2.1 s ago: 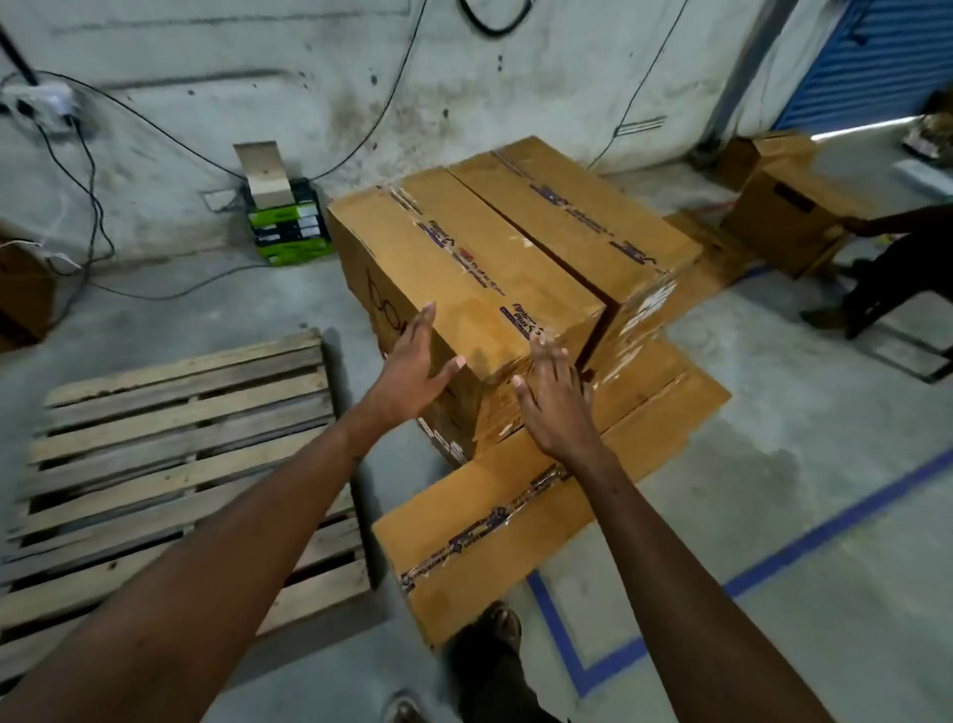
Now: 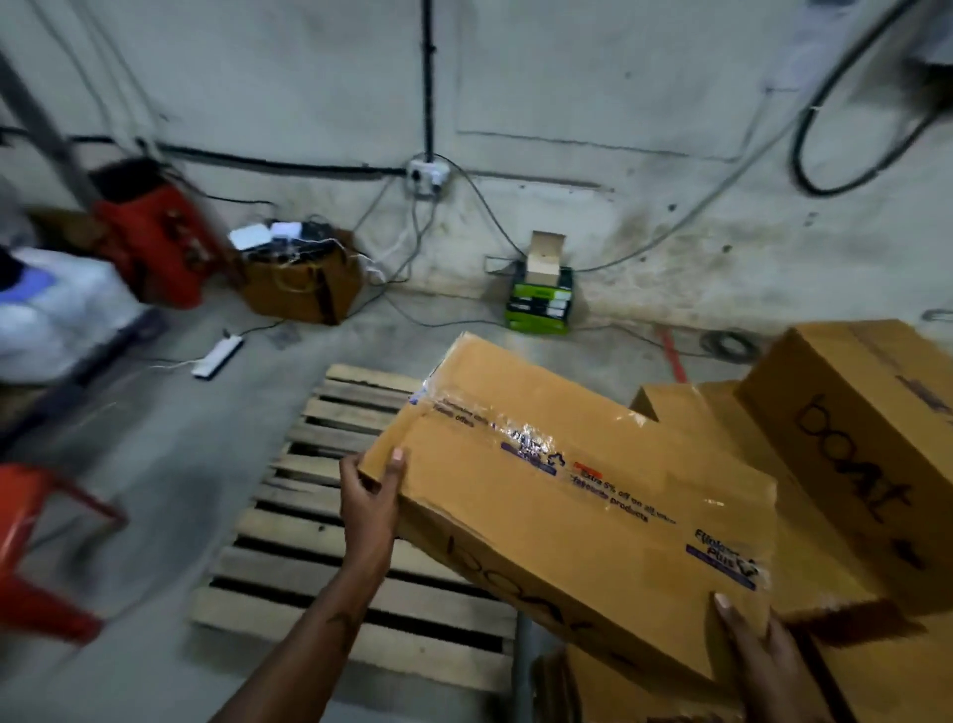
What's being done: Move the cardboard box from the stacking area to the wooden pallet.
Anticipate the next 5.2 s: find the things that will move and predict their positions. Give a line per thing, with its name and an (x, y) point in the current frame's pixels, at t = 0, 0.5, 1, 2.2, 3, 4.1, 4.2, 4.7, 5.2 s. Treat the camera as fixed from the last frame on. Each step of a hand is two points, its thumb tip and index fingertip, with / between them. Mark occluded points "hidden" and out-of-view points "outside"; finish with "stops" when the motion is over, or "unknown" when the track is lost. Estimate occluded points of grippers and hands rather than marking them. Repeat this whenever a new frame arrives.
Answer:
brown boAt carton with printed tape: (573, 507) (357, 445) (297, 368) (354, 346) (357, 345) (363, 338) stops
left hand: (400, 450)/(377, 452) (203, 434)/(196, 446) (189, 378)/(187, 395) (305, 364)/(300, 372) (308, 367)/(300, 368) (357, 357)/(354, 351) (363, 338)/(368, 330) (380, 316)/(396, 304) (575, 300)/(576, 311)

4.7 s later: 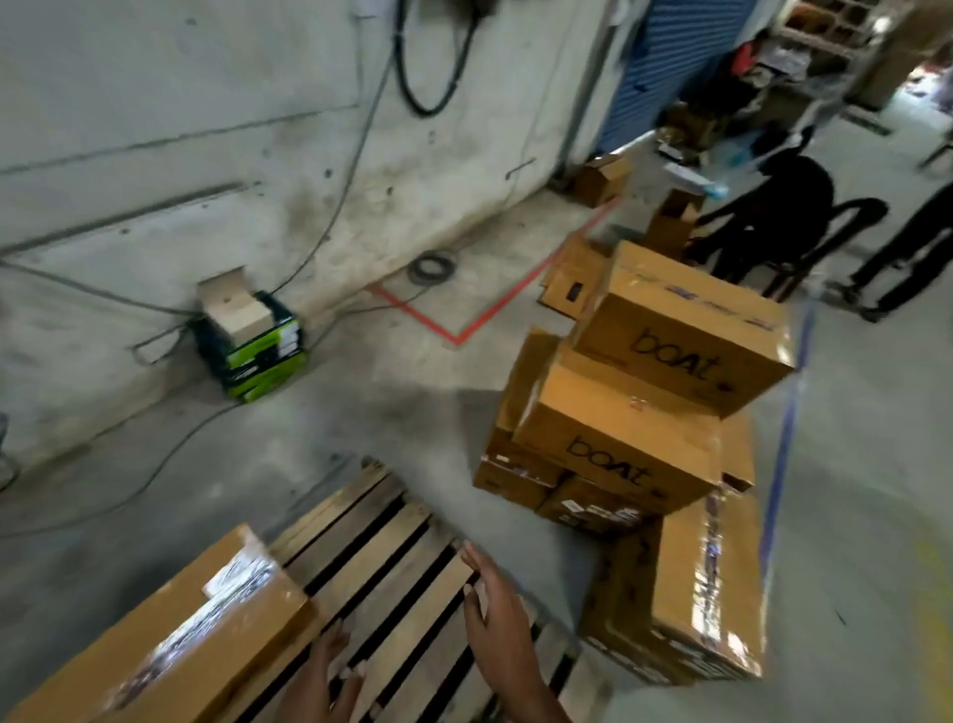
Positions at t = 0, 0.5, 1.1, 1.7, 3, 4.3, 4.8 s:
brown boAt carton with printed tape: (685, 328) (685, 328) (685, 328) (658, 343) (611, 413) hidden hidden
left hand: (358, 674)/(350, 630) (603, 440)/(578, 437) (661, 289)/(643, 273) (632, 287)/(601, 273) (621, 372)/(579, 385) unknown
right hand: (465, 587)/(458, 544) (658, 469)/(668, 433) (710, 353)/(721, 344) (765, 335)/(777, 348) (773, 364)/(778, 379) unknown

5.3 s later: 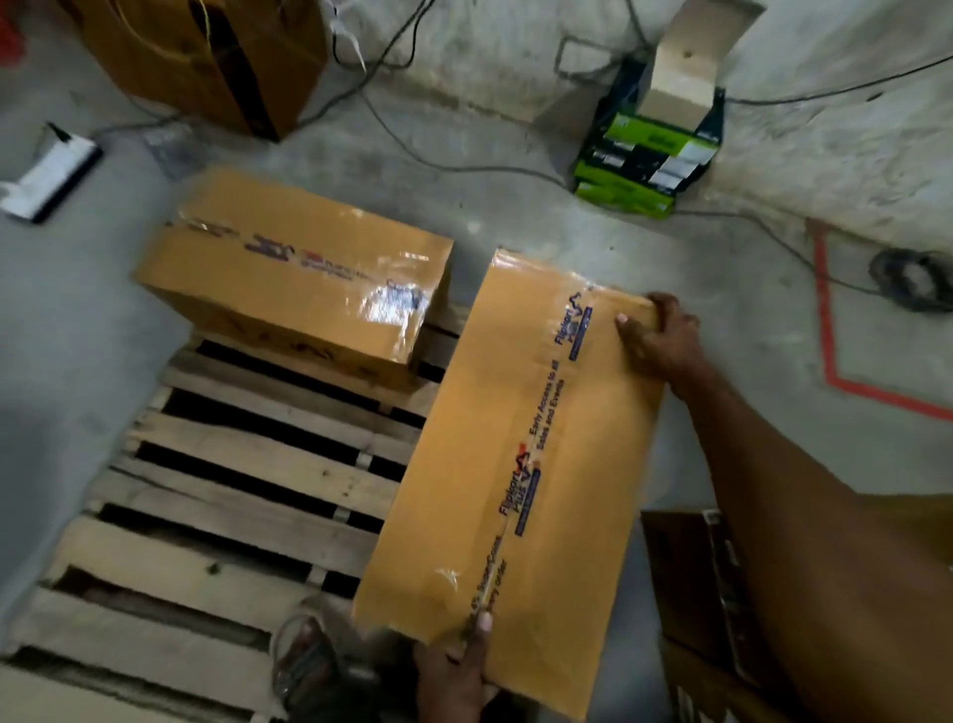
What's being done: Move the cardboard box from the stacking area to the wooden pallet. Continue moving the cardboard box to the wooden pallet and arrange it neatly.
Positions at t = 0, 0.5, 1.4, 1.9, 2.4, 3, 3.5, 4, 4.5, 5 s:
brown boAt carton with printed tape: hidden (507, 415) (498, 386) (552, 426) (590, 412) (570, 360) (556, 342) (535, 337) (539, 342) (564, 344)

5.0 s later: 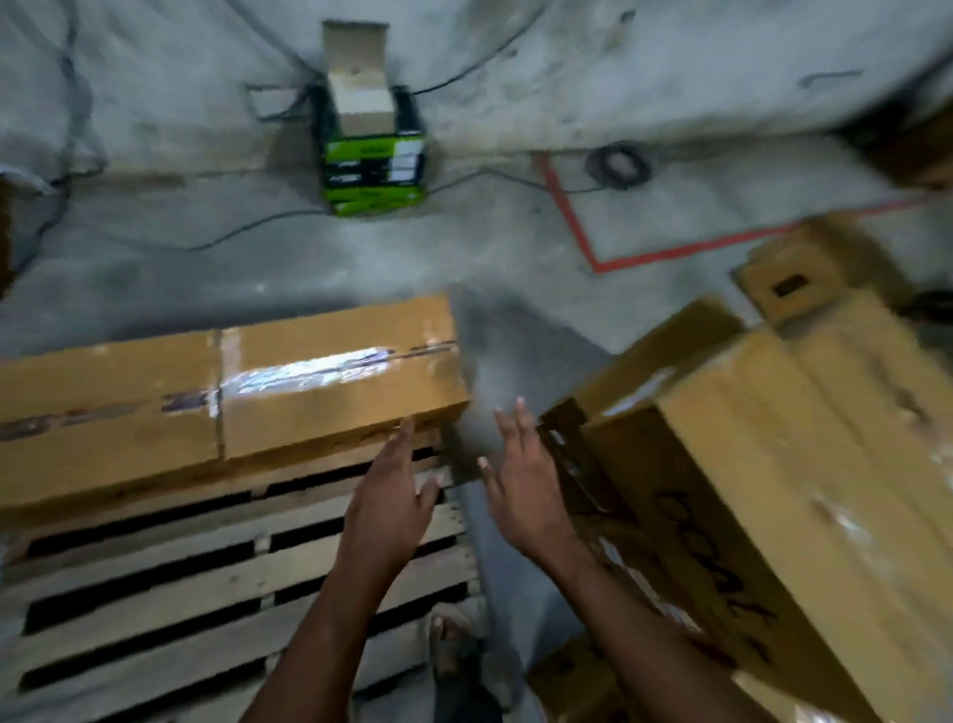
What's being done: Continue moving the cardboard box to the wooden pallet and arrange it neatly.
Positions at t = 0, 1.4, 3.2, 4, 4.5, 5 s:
brown boAt carton with clear tape: (774, 537) (749, 482) hidden (179, 548) (151, 536) (160, 532)
left hand: (439, 471)/(403, 411) (716, 455)/(673, 377) unknown
right hand: (484, 457)/(504, 408) (908, 672)/(905, 673) unknown

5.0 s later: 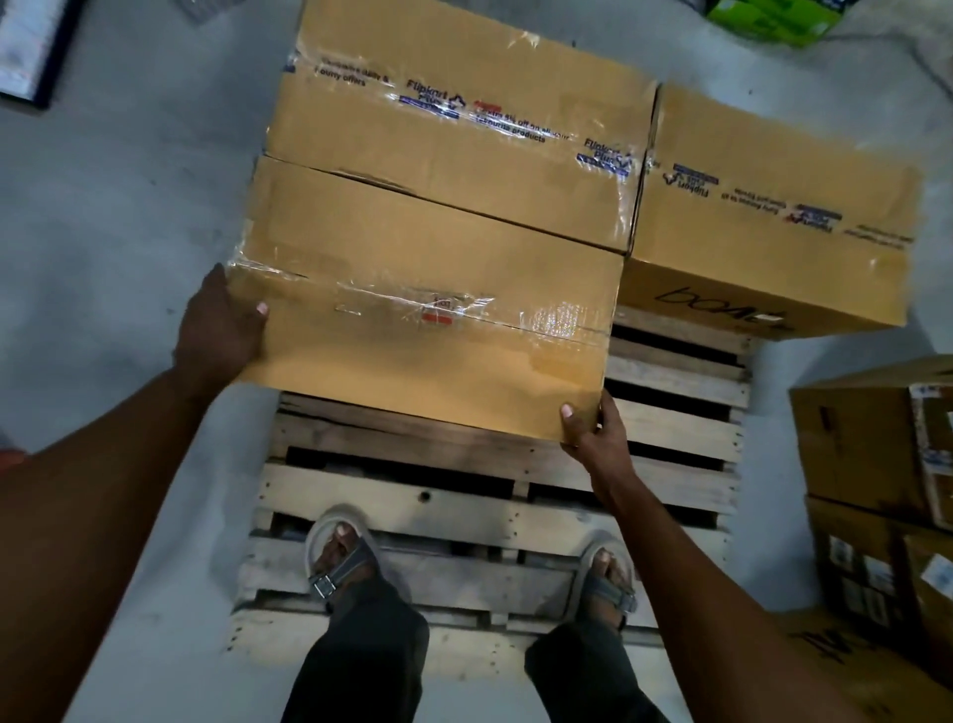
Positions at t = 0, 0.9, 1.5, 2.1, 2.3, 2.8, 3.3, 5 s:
brown boAt carton with clear tape: (424, 303) (450, 295) stops

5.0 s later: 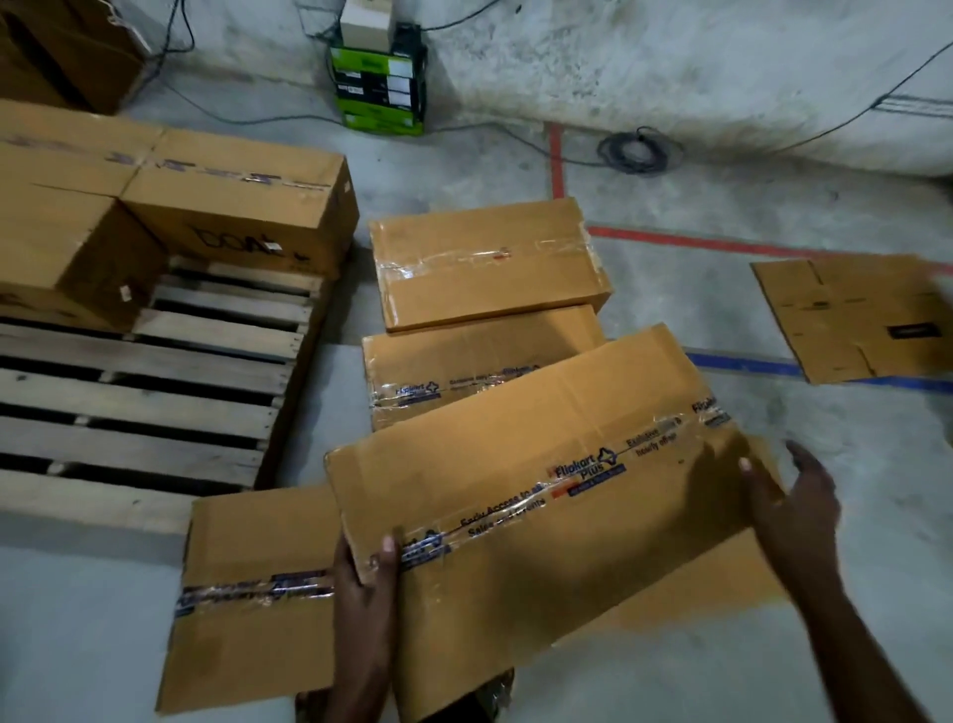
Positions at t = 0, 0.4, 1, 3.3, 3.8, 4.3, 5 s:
brown boAt carton with printed tape: (543, 507) (445, 531) (186, 595) (184, 305) (245, 294) (231, 284) (232, 270)

